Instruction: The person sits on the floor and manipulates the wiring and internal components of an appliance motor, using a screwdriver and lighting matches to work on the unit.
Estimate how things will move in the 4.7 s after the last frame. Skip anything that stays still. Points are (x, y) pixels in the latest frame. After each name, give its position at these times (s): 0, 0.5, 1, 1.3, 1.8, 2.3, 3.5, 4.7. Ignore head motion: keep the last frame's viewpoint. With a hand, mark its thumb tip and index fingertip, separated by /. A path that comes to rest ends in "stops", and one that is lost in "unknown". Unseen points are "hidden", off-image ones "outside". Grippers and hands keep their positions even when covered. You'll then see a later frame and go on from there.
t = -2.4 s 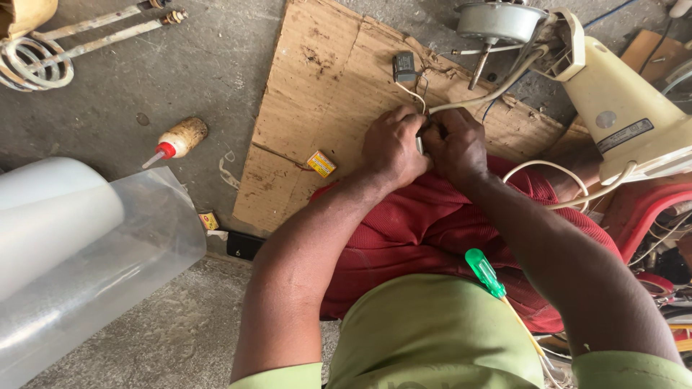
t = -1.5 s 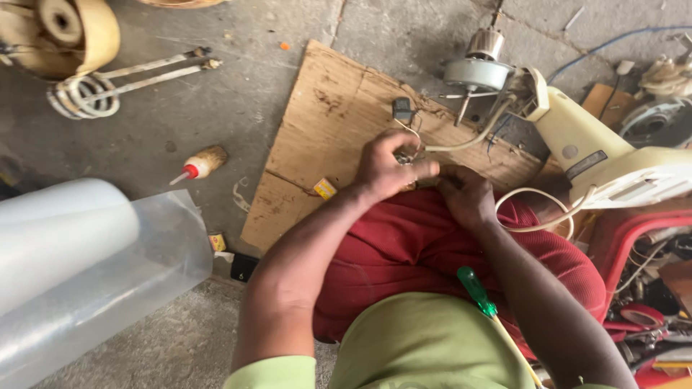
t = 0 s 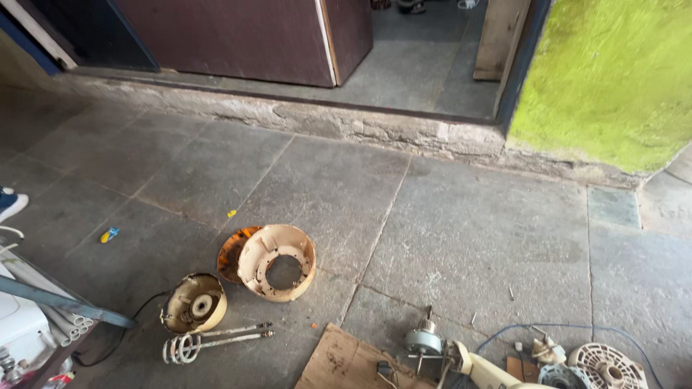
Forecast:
yellow and orange matchbox: hidden hidden outside outside (447, 388) outside outside outside
metal motor stator with wire coils: hidden hidden outside outside outside (402, 385) stops
right hand: (417, 372)/(415, 362) (432, 386)/(427, 376) outside outside outside (453, 386)/(455, 384) (433, 377)/(430, 378) outside

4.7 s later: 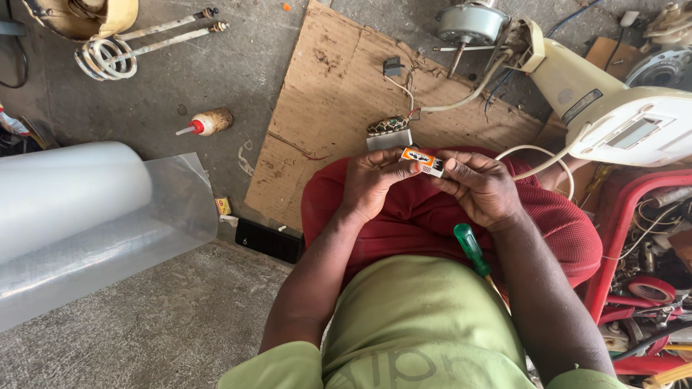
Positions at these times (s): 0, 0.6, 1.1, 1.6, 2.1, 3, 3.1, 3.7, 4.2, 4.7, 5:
yellow and orange matchbox: (421, 161) (429, 173) (429, 166) (413, 151) (437, 167) (446, 181) (433, 174) (338, 138) stops
matchstick: hidden hidden hidden (446, 180) (475, 166) (488, 131) (490, 127) (445, 141) (435, 131) hidden hidden
left hand: (415, 168)/(415, 154) (425, 184)/(421, 165) (435, 195)/(428, 141) (419, 173)/(415, 138) (433, 188)/(431, 150) (431, 206)/(442, 169) (422, 200)/(430, 165) (401, 92)/(400, 92) (428, 83)/(415, 120) (429, 81)/(418, 120) (433, 83)/(424, 118)
right hand: (454, 164)/(442, 157) (445, 187)/(448, 180) (447, 184)/(449, 182) (458, 187)/(454, 165) (495, 166)/(489, 159) (490, 146)/(489, 144) (502, 135)/(498, 133) (463, 134)/(455, 129) (448, 127)/(442, 123) stops

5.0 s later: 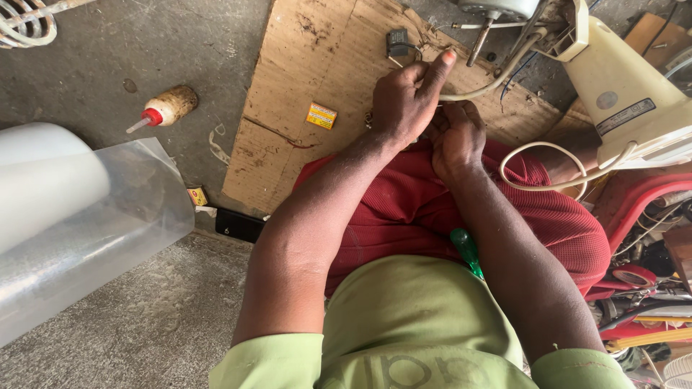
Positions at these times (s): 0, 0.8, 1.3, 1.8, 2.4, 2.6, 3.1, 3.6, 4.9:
left hand: (451, 59)/(431, 99) (445, 53)/(435, 93) (440, 53)/(441, 78) (441, 53)/(440, 84) (440, 56)/(440, 80) (439, 56)/(441, 79) (438, 56)/(440, 81) (440, 57)/(437, 85) (412, 98)/(418, 91)
right hand: (451, 103)/(444, 100) (452, 103)/(445, 100) (452, 104)/(445, 101) (452, 103)/(445, 101) (452, 103)/(444, 102) (451, 103)/(444, 102) (454, 101)/(447, 102) (453, 103)/(446, 101) (631, 58)/(622, 43)

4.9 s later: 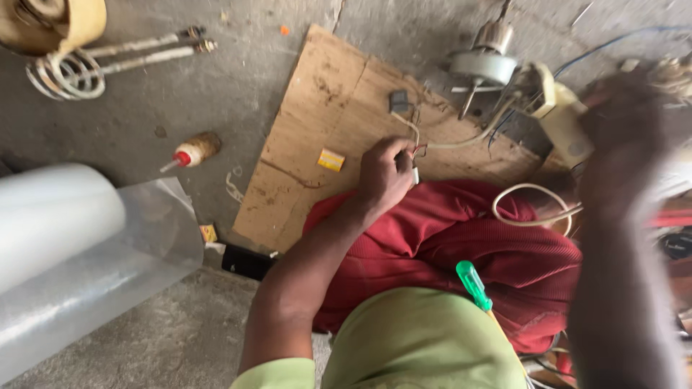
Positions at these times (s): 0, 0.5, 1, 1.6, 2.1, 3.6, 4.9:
metal motor stator with wire coils: (413, 173) hidden hidden hidden hidden (395, 172) (416, 157)
left hand: (408, 151)/(412, 146) (410, 156)/(409, 139) (406, 151)/(407, 148) (406, 151)/(406, 144) (405, 151)/(405, 147) (389, 135)/(389, 131) (415, 153)/(417, 148)
right hand: (581, 121)/(572, 110) (422, 164)/(421, 167) (584, 107)/(580, 109) (425, 154)/(421, 160) (420, 156)/(416, 164) (434, 156)/(433, 146) (441, 126)/(434, 135)

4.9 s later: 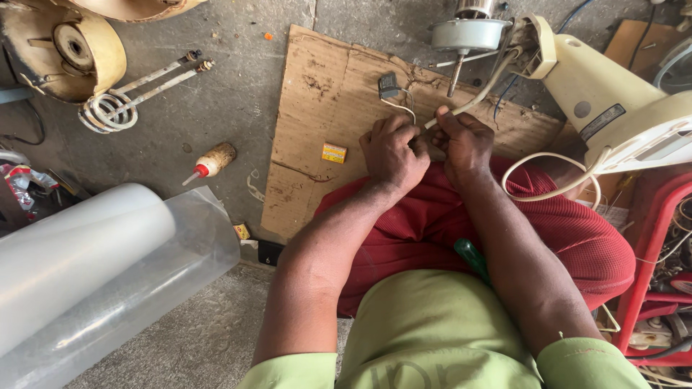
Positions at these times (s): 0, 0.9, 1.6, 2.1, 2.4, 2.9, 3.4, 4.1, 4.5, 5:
yellow and orange matchbox: (334, 153) (334, 153) (334, 153) (334, 153) (334, 153) (338, 151) (400, 200) (442, 228) (438, 211) (434, 209)
small black capacitor: (388, 85) (388, 89) (362, 131) (371, 129) stops
metal motor stator with wire coils: (419, 144) (400, 156) stops
left hand: (418, 140)/(419, 135) (383, 94)/(375, 86) (375, 126)/(370, 120) (371, 125)/(368, 123) (312, 123)/(308, 117) (344, 136)/(314, 143) (386, 199)/(376, 181) (438, 244)/(431, 223) (453, 247)/(434, 186) (444, 241)/(429, 182)
right hand: (442, 109)/(437, 119) (451, 152)/(449, 152) (506, 231)/(500, 214) outside (654, 293)/(658, 290) (657, 298)/(649, 288) (455, 240)/(453, 212) (466, 242)/(461, 228) (464, 226)/(463, 215) (472, 232)/(473, 230)

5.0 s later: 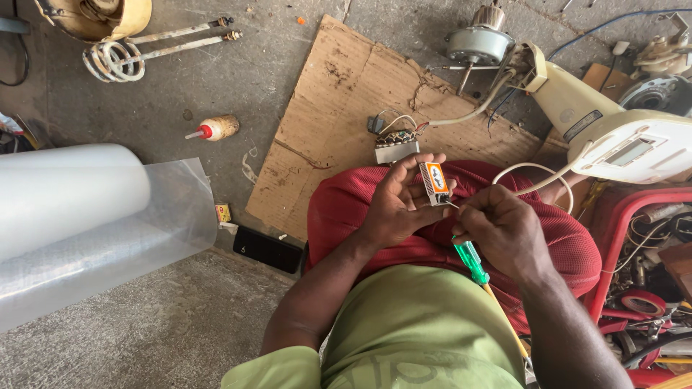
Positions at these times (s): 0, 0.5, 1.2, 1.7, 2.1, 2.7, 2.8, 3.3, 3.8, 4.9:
yellow and orange matchbox: (435, 182) (431, 185) (444, 183) (321, 145) stops
matchstick: (452, 204) (489, 185) (504, 179) (488, 132) (459, 125) (463, 127) (467, 128) (473, 131) (444, 141) (422, 130)
small black capacitor: (375, 124) (375, 124) (375, 124) (375, 124) (380, 113) (378, 86) (411, 68) (423, 72) stops
left hand: (442, 211)/(431, 158) (434, 208)/(426, 163) (442, 205)/(445, 174) (345, 137)/(320, 115) (388, 110)/(385, 113) (407, 102)/(395, 110) (415, 98)/(407, 96) (412, 132)/(412, 124) (414, 124)/(413, 119) (407, 120)/(410, 120)
right hand: (465, 210)/(465, 210) (503, 216)/(497, 200) (496, 184)/(492, 173) (515, 132)/(509, 124) (475, 121)/(475, 117) (479, 121)/(478, 120) (481, 123)/(479, 122) (489, 125)/(486, 122) (459, 135)/(455, 130) (437, 124)/(431, 125)

